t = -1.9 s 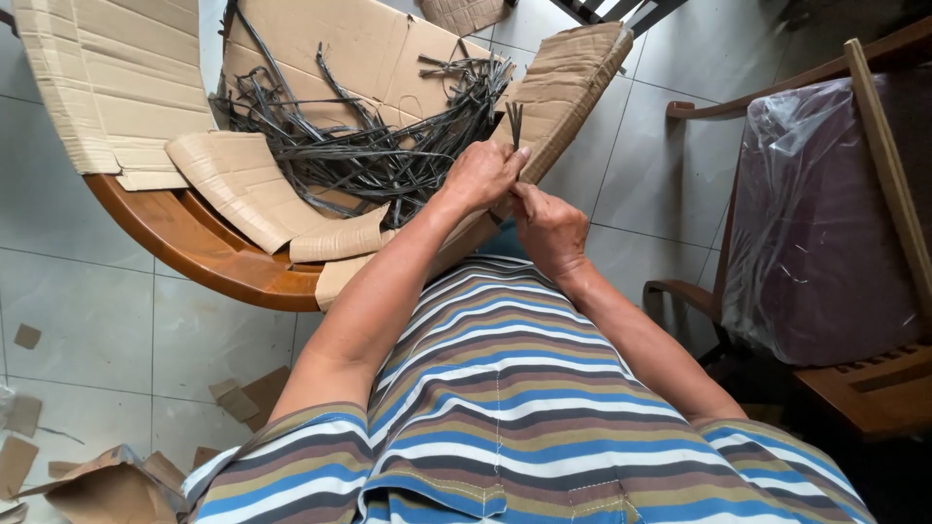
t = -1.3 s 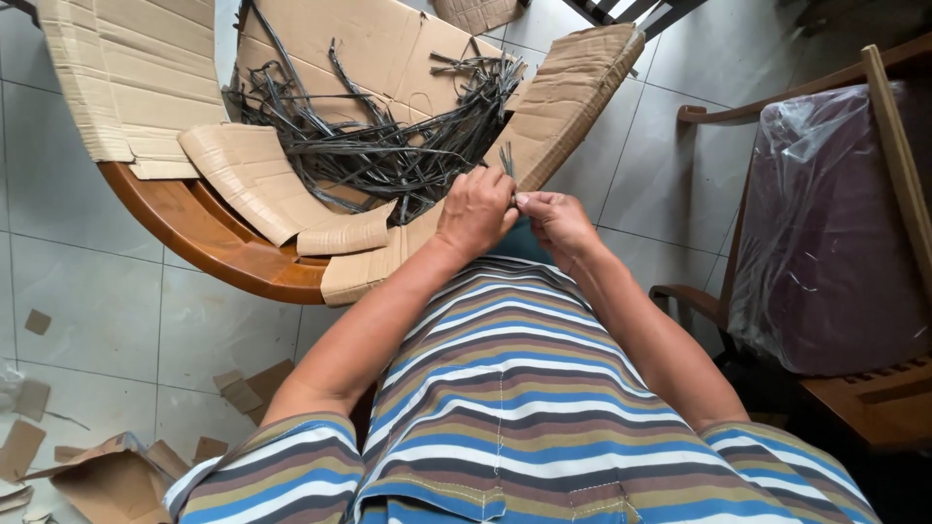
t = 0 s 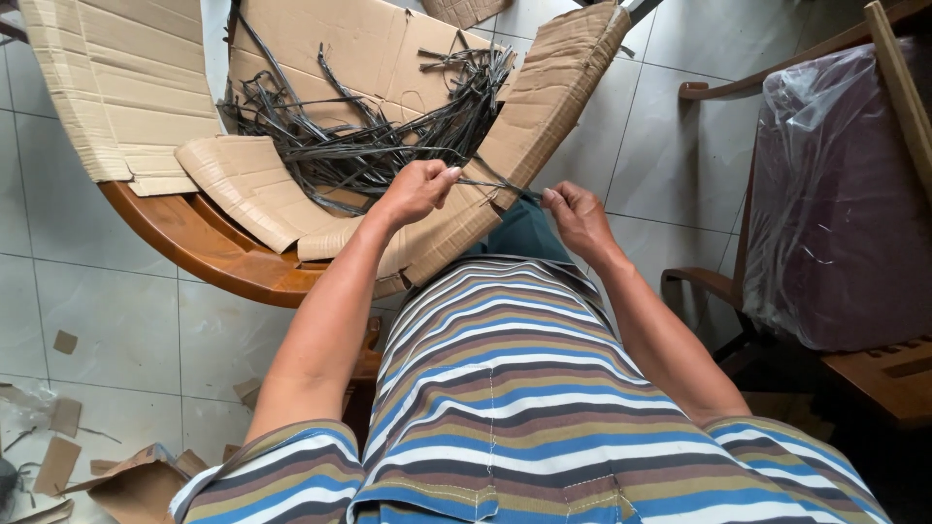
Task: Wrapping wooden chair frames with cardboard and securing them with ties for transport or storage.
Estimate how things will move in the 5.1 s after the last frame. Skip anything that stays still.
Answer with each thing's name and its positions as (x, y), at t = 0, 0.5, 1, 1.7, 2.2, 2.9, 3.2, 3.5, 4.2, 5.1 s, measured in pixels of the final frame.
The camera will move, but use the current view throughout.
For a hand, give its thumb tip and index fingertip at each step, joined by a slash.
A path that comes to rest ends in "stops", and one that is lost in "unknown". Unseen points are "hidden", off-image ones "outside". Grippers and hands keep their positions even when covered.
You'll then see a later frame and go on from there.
black plastic tie: (505, 183) (504, 182) (505, 176) (519, 161) (516, 162) (511, 175) (511, 170) (508, 172) (508, 173) (514, 191)
left hand: (459, 173)/(449, 198) (460, 196)/(453, 208) (504, 159)/(515, 171) (523, 171)/(527, 184) (509, 161)/(508, 141) (511, 183)/(513, 149) (505, 180)/(505, 156) (507, 173)/(499, 185) (507, 183)/(510, 182) (499, 179)/(491, 179)
right hand: (547, 188)/(543, 202) (552, 194)/(545, 209) (554, 200)/(546, 213) (530, 154)/(534, 141) (521, 171)/(521, 171) (520, 184)/(515, 177) (515, 185)/(512, 181) (514, 185)/(512, 180) (516, 186)/(513, 182) (543, 207)/(541, 212)

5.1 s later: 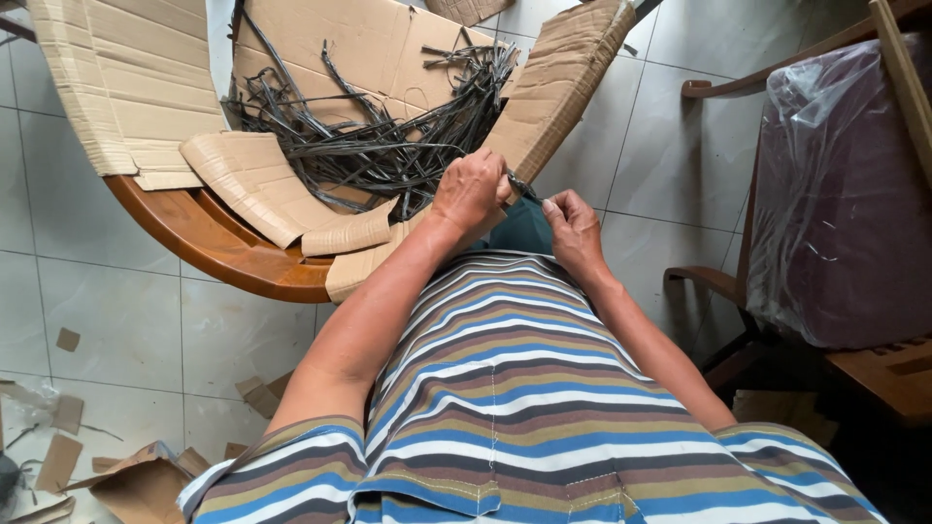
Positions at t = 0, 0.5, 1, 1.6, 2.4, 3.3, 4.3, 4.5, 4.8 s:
curved slit cardboard piece: (274, 198) (274, 198) (281, 216) (283, 221) (242, 179) (206, 249) (264, 230) (263, 232) (273, 234)
left hand: (503, 175)/(496, 174) (372, 229)/(366, 221) (309, 243)/(291, 231) (305, 252)/(300, 238) (210, 230)/(194, 211) (203, 229)/(178, 208) (243, 232)/(227, 235) (243, 236)/(225, 237) (246, 236)/(233, 233)
right hand: (547, 202)/(545, 208) (612, 239)/(609, 244) (419, 221)/(407, 197) (365, 226)/(372, 199) (313, 305)/(305, 273) (337, 311)/(321, 279) (393, 210)/(404, 205) (401, 213)/(400, 211) (354, 173)/(350, 169)

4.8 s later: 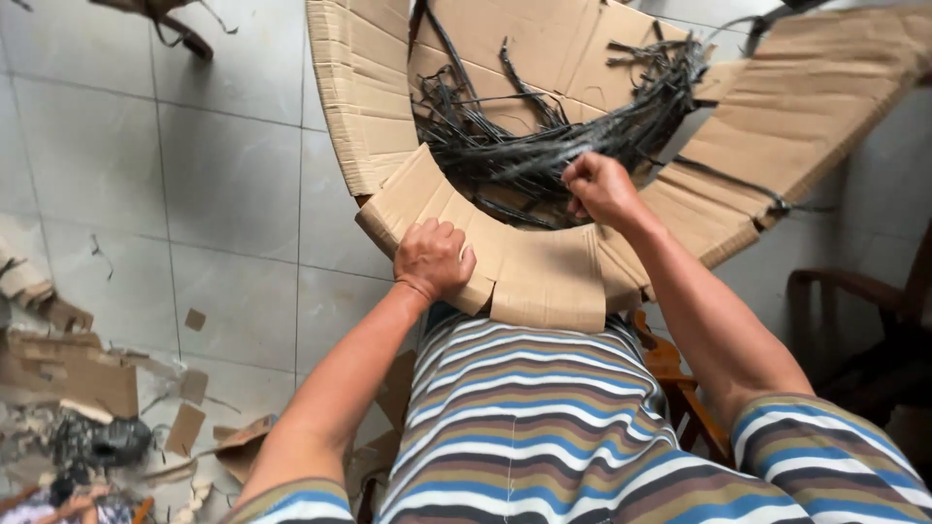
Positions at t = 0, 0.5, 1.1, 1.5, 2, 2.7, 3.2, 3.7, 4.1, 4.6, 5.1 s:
curved slit cardboard piece: (486, 247) (449, 265) (472, 267) (475, 266) (480, 271) (487, 275) (488, 272) (490, 274) (486, 274) (507, 271) (484, 271)
black plastic tie: (546, 163) (515, 283) (579, 327) (508, 298) (497, 260) (506, 302) (508, 323) (532, 243) (540, 296) (552, 290) (530, 297)
left hand: (470, 251)/(457, 248) (492, 278)/(517, 221) (500, 264)/(500, 262) (496, 315)/(490, 285) (494, 308)/(490, 290) (505, 270)/(518, 253) (500, 249)/(497, 234) (495, 241)/(489, 238) (536, 258)/(533, 242) (554, 232)/(549, 212) (545, 245)/(532, 234)
right hand: (573, 186)/(566, 181) (530, 321)/(533, 302) (667, 433)/(681, 420) (624, 359)/(666, 349) (598, 311)/(598, 319) (526, 331)/(507, 333) (550, 364)/(539, 344) (566, 336)/(568, 312) (546, 338)/(545, 328) (559, 340)/(548, 331) (564, 342)/(551, 340)

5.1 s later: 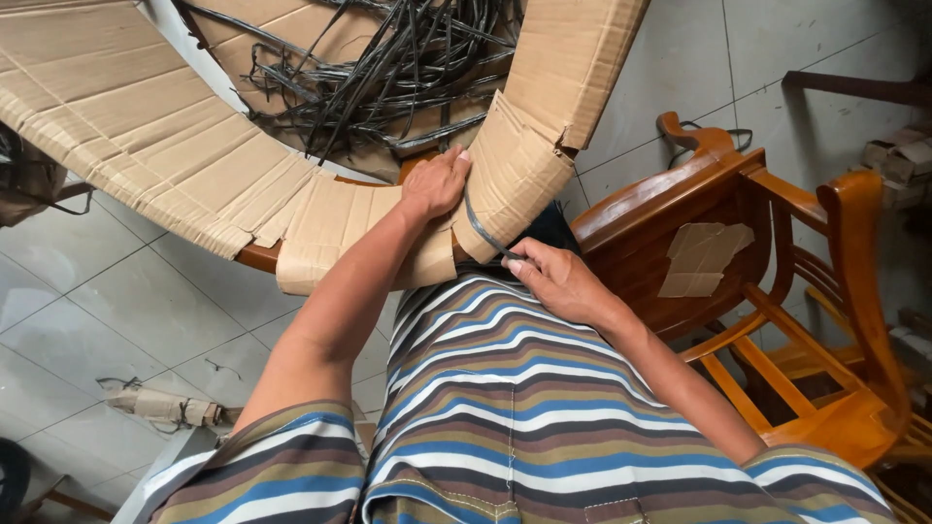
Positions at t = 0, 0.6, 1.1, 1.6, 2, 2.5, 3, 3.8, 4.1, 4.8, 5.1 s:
curved slit cardboard piece: (425, 227) (440, 225) (441, 214) (423, 234) (411, 289) (398, 307) (394, 309) stops
black plastic tie: (478, 226) (457, 240) (440, 249) (459, 236) (481, 255) (485, 256) (501, 240) (489, 252) (494, 238) (496, 245) (488, 238)
left hand: (469, 156)/(459, 148) (477, 132)/(467, 158) (486, 132)/(469, 154) (473, 171)/(463, 182) (468, 235)/(474, 220) (473, 240)/(476, 240) (492, 244)/(495, 238) (485, 257)/(483, 253) (490, 248)/(483, 250) (492, 249)/(475, 256) (487, 241)/(474, 244)
right hand: (513, 263)/(506, 265) (510, 221)/(505, 234) (457, 199)/(458, 205) (481, 246)/(487, 238) (511, 258)/(497, 252) (505, 258)/(498, 264) (501, 289)/(492, 290) (478, 279)/(498, 244) (492, 253)/(500, 236) (563, 288)/(573, 265) (485, 270)/(503, 235)

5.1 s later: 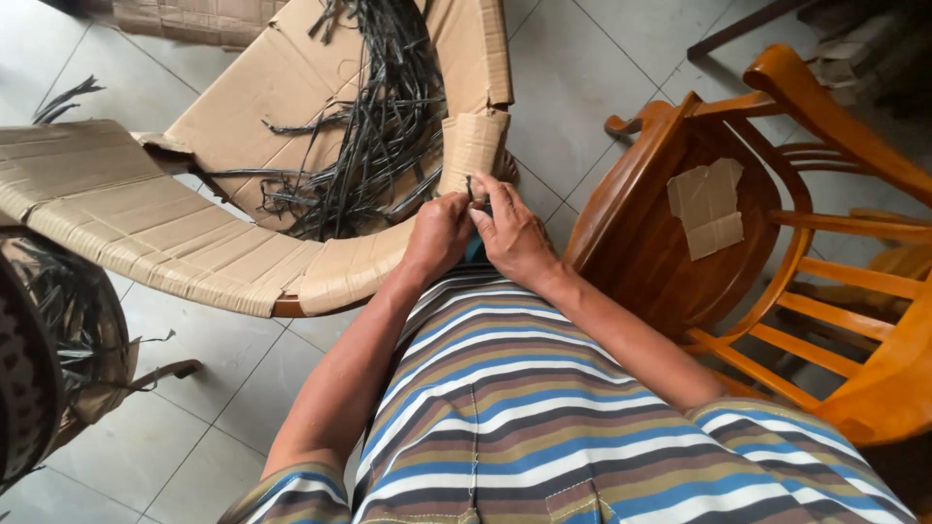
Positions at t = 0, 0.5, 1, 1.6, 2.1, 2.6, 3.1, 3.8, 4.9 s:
black plastic tie: (470, 195) (471, 196) (464, 198) (462, 199) (467, 203) (466, 208) (476, 218) (487, 205) (457, 184)
left hand: (476, 209)/(467, 219) (475, 203)/(457, 218) (466, 188)/(461, 203) (467, 183)/(456, 173) (473, 222)/(460, 218) (462, 218)/(457, 217) (453, 221)/(453, 224) (488, 213)/(489, 205) (456, 183)/(463, 183)
right hand: (474, 210)/(476, 174) (480, 216)/(480, 215) (492, 208)/(482, 198) (471, 215)/(469, 220) (470, 209)/(465, 208) (476, 208)/(476, 212) (504, 219)/(500, 228) (495, 197)/(501, 210) (470, 202)/(473, 202)

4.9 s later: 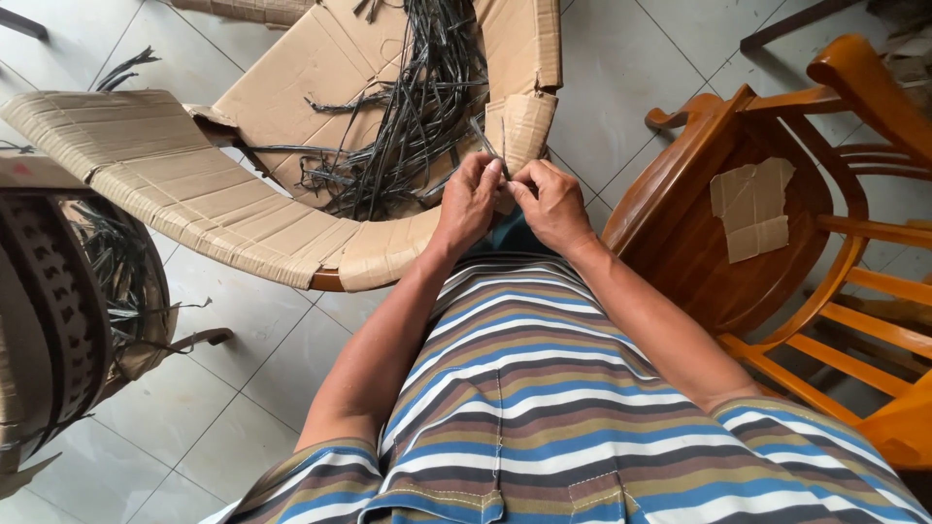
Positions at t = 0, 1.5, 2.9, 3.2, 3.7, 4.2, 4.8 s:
black plastic tie: (498, 164) (506, 184) stops
left hand: (498, 163)/(504, 164) (497, 189)/(497, 188) (432, 212)/(410, 183) (320, 247)/(282, 236) (428, 339)/(429, 339) (346, 392)/(355, 393) (225, 212)/(194, 188)
right hand: (510, 183)/(514, 183) (511, 187)/(505, 190) (586, 208)/(584, 202) (580, 246)/(576, 240) (419, 276)/(396, 246) (393, 298)/(380, 253) (321, 211)/(329, 211)

